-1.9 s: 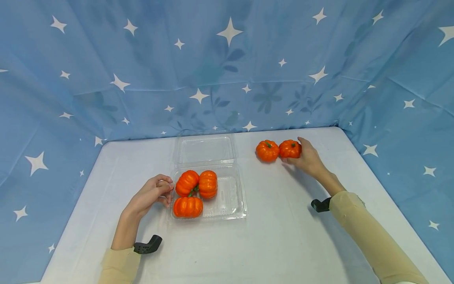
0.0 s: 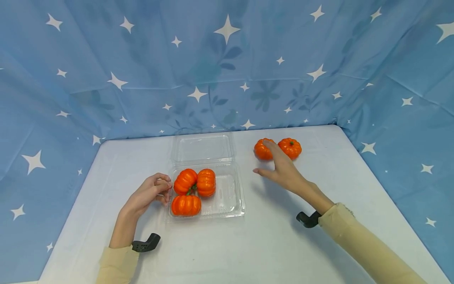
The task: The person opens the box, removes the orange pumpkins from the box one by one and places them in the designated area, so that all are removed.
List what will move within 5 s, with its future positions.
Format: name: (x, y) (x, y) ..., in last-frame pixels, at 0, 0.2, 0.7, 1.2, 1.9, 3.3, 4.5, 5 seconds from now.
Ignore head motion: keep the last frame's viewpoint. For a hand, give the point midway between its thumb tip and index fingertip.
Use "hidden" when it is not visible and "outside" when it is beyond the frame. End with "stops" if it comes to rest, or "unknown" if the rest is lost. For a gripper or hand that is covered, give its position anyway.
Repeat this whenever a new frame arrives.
small orange pumpkin: (206, 182) (206, 182) (206, 182) (206, 182) (206, 182) (210, 185) (216, 184) (219, 180)
right hand: (262, 156) (255, 159) (239, 167) (224, 170) (207, 177) (211, 185) (220, 184) (224, 180)

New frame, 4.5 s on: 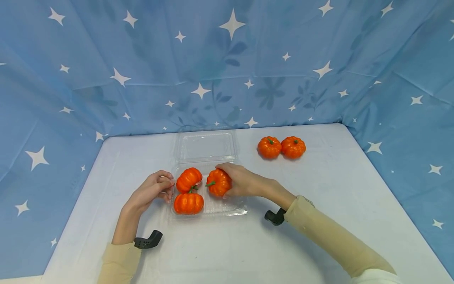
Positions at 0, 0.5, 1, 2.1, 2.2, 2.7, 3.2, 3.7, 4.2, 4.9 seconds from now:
small orange pumpkin: (219, 182) (222, 178) (231, 173) (262, 164) (264, 164) (272, 165) (276, 166) stops
right hand: (223, 183) (227, 178) (236, 174) (268, 166) (270, 166) (278, 167) (282, 167) (283, 166) (282, 165) (283, 162)

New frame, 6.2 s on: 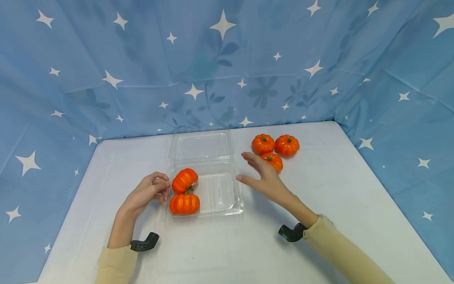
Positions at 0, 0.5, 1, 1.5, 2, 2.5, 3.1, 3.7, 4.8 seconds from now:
small orange pumpkin: (184, 204) (184, 204) (184, 204) (184, 204) (184, 204) (184, 204) (187, 203) (189, 203) (205, 191)
right hand: (243, 166) (220, 175) (208, 184) (194, 195) (190, 200) (190, 202) (192, 201) (194, 201) (209, 190)

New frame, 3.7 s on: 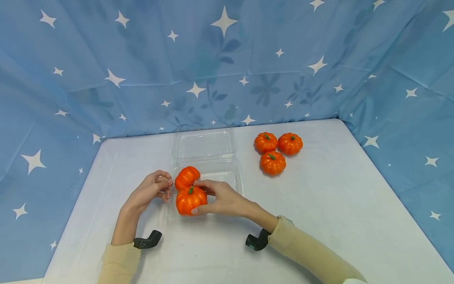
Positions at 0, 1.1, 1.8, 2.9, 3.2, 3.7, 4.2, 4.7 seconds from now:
small orange pumpkin: (192, 201) (207, 189) (225, 183) (256, 174) (266, 172) (284, 166) (299, 163) (299, 163)
right hand: (196, 199) (211, 189) (231, 183) (264, 175) (275, 174) (294, 170) (309, 166) (309, 165)

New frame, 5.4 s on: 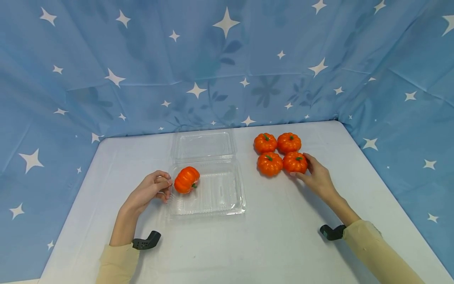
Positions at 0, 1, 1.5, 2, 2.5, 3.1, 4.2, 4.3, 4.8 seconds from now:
right hand: (303, 164) (301, 159) (287, 156) (265, 160) (243, 167) (221, 175) (193, 182) stops

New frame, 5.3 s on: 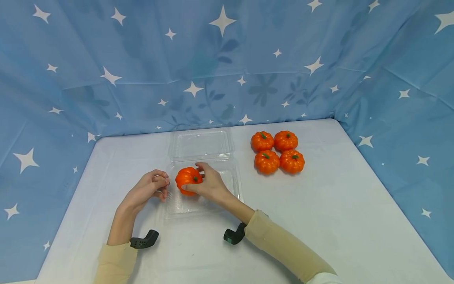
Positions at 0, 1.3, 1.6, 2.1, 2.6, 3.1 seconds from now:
small orange pumpkin: (189, 181) (205, 176) (215, 174) (235, 172) (255, 173) (272, 179)
right hand: (192, 175) (208, 175) (218, 173) (238, 171) (258, 172) (275, 179)

